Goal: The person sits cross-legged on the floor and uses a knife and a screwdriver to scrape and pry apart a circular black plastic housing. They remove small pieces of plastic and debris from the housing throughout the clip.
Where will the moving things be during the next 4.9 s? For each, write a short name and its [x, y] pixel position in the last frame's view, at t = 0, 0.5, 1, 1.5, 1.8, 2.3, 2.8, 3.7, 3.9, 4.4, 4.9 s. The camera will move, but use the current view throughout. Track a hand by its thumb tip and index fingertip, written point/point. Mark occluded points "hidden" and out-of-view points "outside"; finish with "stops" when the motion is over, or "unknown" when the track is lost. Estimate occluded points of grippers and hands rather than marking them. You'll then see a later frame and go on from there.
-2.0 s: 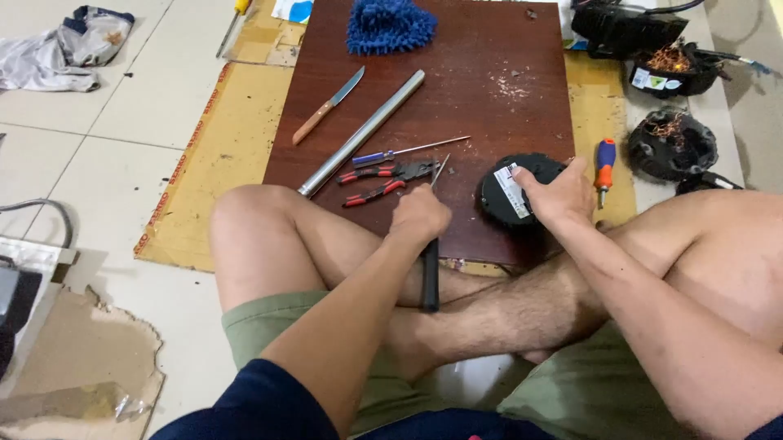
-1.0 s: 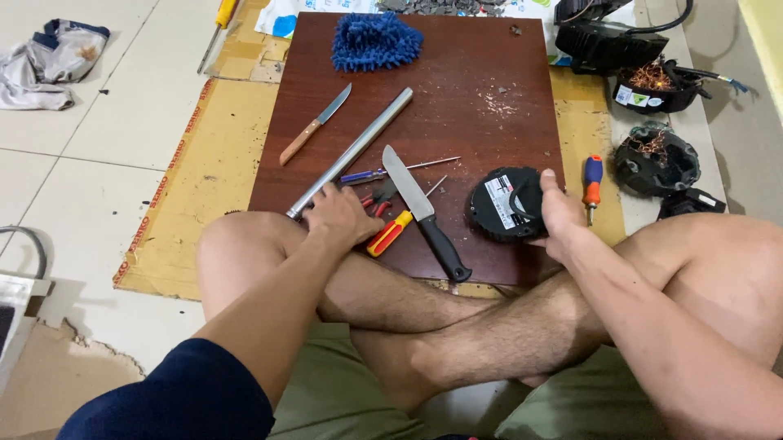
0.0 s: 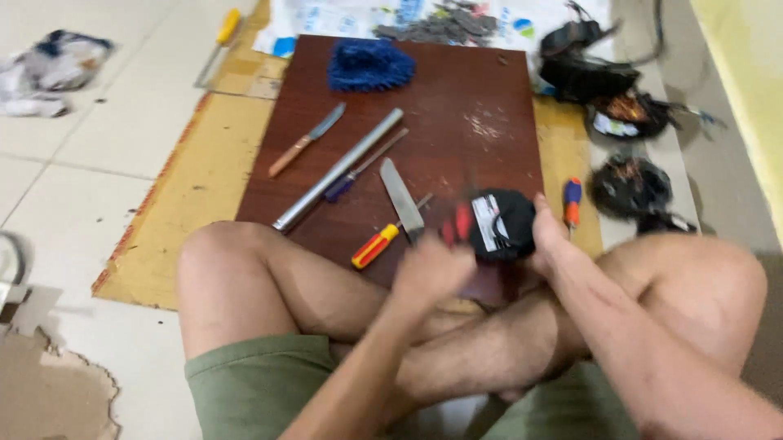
round black plastic housing with cable: [502, 227] [494, 227] [501, 233] [497, 231] [497, 234] [489, 232] [490, 229] [485, 240] [488, 240] [497, 255] [470, 246]
round black cover with white label: [502, 224] [494, 225] [501, 229] [497, 228] [497, 232] [492, 228] [490, 226] [480, 232] [480, 232] [497, 255] [469, 246]
large black-handled knife: [410, 222] [410, 222] [410, 222] [410, 222] [410, 222] [410, 222] [410, 222] [410, 222] [410, 222] [410, 222] [394, 222]
red and black pliers: [460, 220] [400, 107] [450, 226] [433, 153] [428, 156] [447, 254] [414, 187] [329, 204] [327, 202] [314, 217] [314, 217]
left hand: [454, 256]/[442, 245] [438, 162]/[409, 142] [451, 261]/[436, 256] [456, 206]/[433, 193] [462, 204]/[436, 193] [449, 285]/[429, 283] [458, 241]/[400, 195] [334, 228]/[318, 215] [333, 227]/[319, 215] [361, 221]/[342, 206] [420, 261]/[393, 243]
right hand: [539, 190]/[542, 216] [529, 181]/[530, 207] [541, 193]/[547, 221] [530, 185]/[532, 211] [534, 190]/[526, 213] [526, 185]/[530, 207] [528, 181]/[520, 207] [448, 239]/[450, 214] [447, 243]/[449, 215] [484, 206]/[493, 196] [442, 205]/[456, 218]

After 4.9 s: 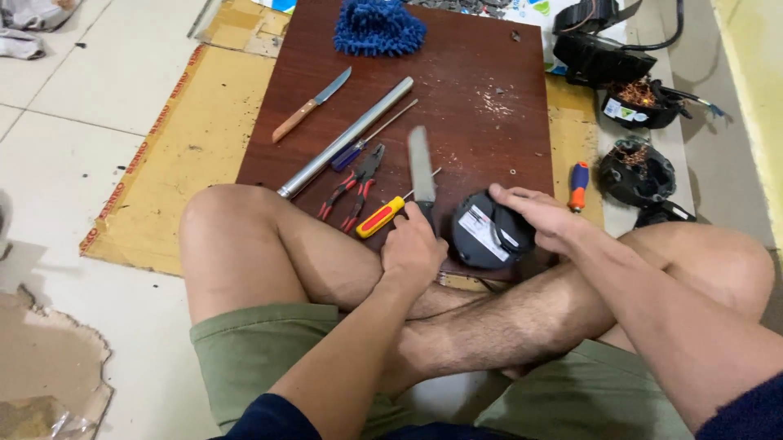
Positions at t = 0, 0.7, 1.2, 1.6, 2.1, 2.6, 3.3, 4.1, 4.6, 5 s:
round black cover with white label: [493, 231] [492, 226] [494, 222] [493, 220] [491, 220] [490, 220] [492, 221] [497, 224] [495, 215] [498, 217]
large black-handled knife: [423, 198] [438, 204] [438, 194] [441, 190] [392, 199] [360, 227] [370, 231] [408, 191] [401, 195] [422, 206]
left hand: [439, 242]/[413, 221] [442, 248]/[421, 230] [410, 210]/[402, 195] [434, 210]/[422, 197] [384, 194]/[348, 203] [364, 224]/[335, 231] [377, 229]/[347, 231] [441, 194]/[397, 184] [432, 191]/[385, 194] [466, 204]/[423, 196]
right hand: [473, 187]/[481, 202] [501, 180]/[497, 189] [500, 176]/[496, 188] [496, 173]/[495, 186] [499, 176]/[503, 183] [501, 174]/[499, 183] [500, 175]/[501, 183] [501, 181]/[503, 192] [509, 169]/[506, 183] [512, 180]/[515, 191]

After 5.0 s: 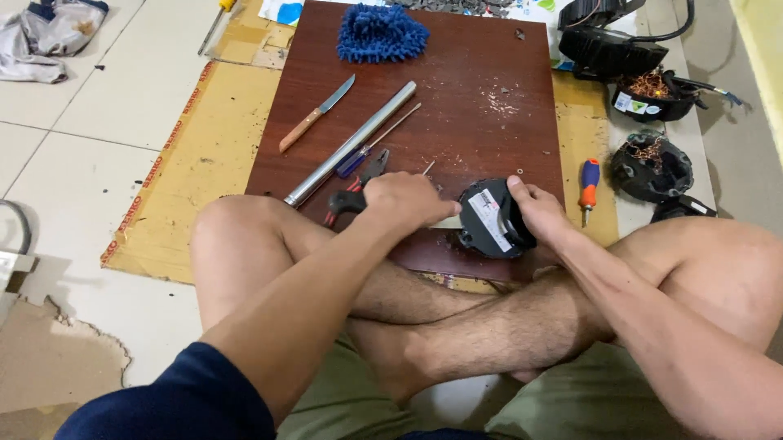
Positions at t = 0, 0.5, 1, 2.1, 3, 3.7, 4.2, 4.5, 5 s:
round black plastic housing with cable: [497, 221] [498, 217] [495, 217] [528, 236] [505, 188] [601, 177] [595, 181] stops
round black cover with white label: [497, 218] [493, 211] [491, 211] [523, 231] [568, 185] [638, 136] [545, 198] [554, 166] [533, 191]
large black-handled knife: [416, 211] [417, 219] [414, 228] [444, 241] [431, 216] [430, 225] [436, 231] stops
left hand: [459, 207]/[418, 201] [454, 210]/[416, 210] [443, 222]/[415, 222] [475, 234]/[450, 234] [446, 209]/[419, 212] [443, 222]/[417, 211] [526, 170]/[522, 192] [519, 192]/[522, 187] [526, 189]/[516, 184]
right hand: [507, 180]/[513, 191] [457, 263]/[464, 188] [464, 247]/[465, 200] [500, 253]/[509, 225] [598, 161]/[596, 164] [629, 154]/[645, 128] [564, 208]/[535, 184] [573, 162]/[611, 117] [555, 171]/[554, 190]

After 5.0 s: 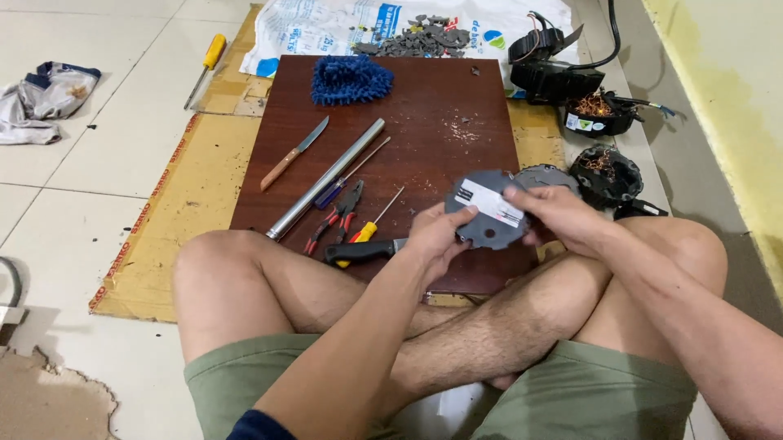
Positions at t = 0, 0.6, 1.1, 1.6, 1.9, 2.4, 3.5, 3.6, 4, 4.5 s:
round black plastic housing with cable: [546, 193] [546, 193] [546, 193] [546, 193] [546, 193] [530, 201] [452, 206] [458, 209] [470, 224] [463, 272]
round black cover with white label: [487, 209] [635, 119] hidden hidden hidden hidden hidden hidden hidden hidden
large black-handled knife: [395, 248] [395, 248] [400, 257] [400, 263] [394, 262] [376, 204] [282, 190] stops
thin blue-handled screwdriver: [347, 176] [347, 176] [347, 176] [347, 176] [347, 176] [347, 176] [336, 181] [336, 183] [337, 191] [405, 288]
left hand: [479, 207]/[472, 204] [428, 255]/[425, 237] [408, 273]/[399, 260] [404, 279]/[399, 269] [386, 278]/[389, 260] [367, 221]/[358, 211] [331, 213]/[318, 203] [330, 213]/[319, 205] [324, 197]/[324, 210] [393, 303]/[400, 289]
right hand: [503, 189]/[508, 207] [659, 138]/[649, 130] [669, 185]/[661, 173] [669, 182]/[655, 171] [606, 155]/[598, 164] [543, 205]/[544, 207] [469, 210]/[490, 165] [474, 211]/[522, 171] [473, 226]/[500, 207] [456, 253]/[465, 228]

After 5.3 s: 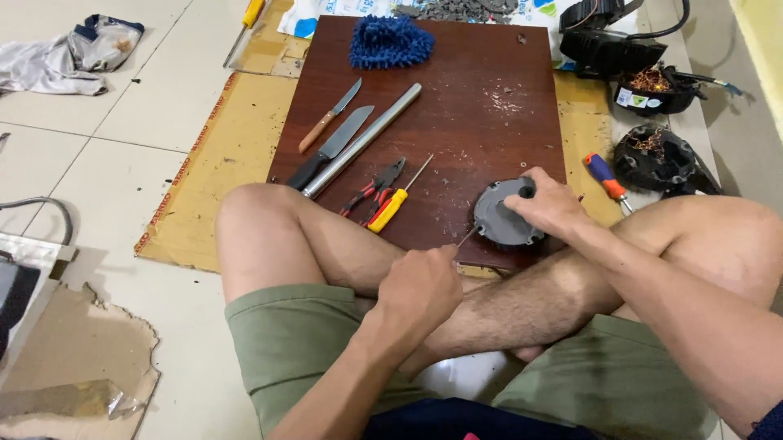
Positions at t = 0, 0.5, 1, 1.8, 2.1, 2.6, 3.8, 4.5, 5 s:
round black plastic housing with cable: [510, 216] [510, 224] [508, 229] [517, 228] [515, 232] [511, 237] [511, 237] [512, 242] [501, 240]
left hand: [446, 266]/[452, 263] [454, 259]/[459, 248] [440, 265]/[447, 247] [439, 267]/[448, 250] [431, 267]/[443, 262] [443, 263]/[445, 266] [438, 266]/[439, 265] [450, 260]/[463, 247] [442, 263]/[452, 247]
right hand: [504, 203]/[519, 183] [500, 211]/[513, 197] [487, 224]/[489, 196] [542, 166]/[565, 171] [505, 197]/[539, 173] [495, 206]/[508, 207] [497, 203]/[503, 208] [502, 206]/[502, 218] [499, 196]/[504, 205]

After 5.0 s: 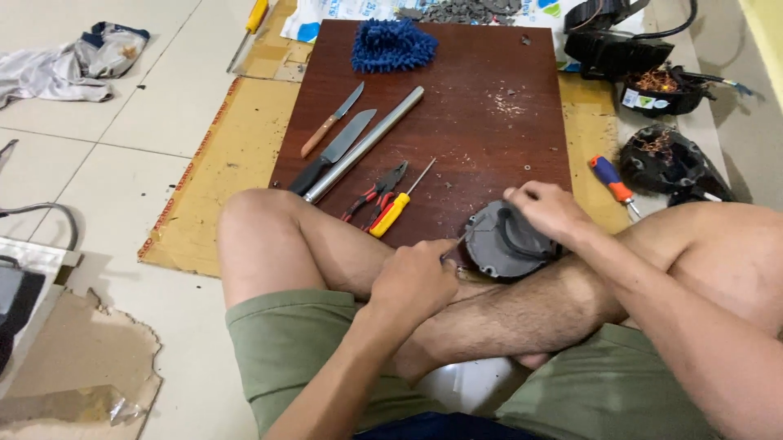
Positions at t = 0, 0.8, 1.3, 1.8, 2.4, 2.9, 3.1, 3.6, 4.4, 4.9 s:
round black plastic housing with cable: [509, 241] [510, 237] [513, 237] [516, 239] [519, 233] [518, 226] [518, 226] [518, 226] [509, 227] [509, 228]
thin blue-handled screwdriver: [447, 253] [461, 259] [453, 244] [440, 246] [456, 259] [457, 264] [467, 263] [458, 254] [461, 264] [471, 267]
left hand: [448, 264]/[458, 248] [462, 295]/[457, 262] [443, 276]/[452, 242] [435, 260]/[450, 247] [446, 275]/[457, 257] [454, 275]/[463, 255] [466, 265]/[465, 254] [457, 261]/[456, 242] [450, 282]/[460, 269] [478, 291]/[481, 265]
right hand: [507, 196]/[512, 204] [513, 197]/[508, 210] [514, 195]/[509, 211] [503, 196]/[507, 212] [520, 203]/[523, 199] [519, 195]/[513, 191] stops

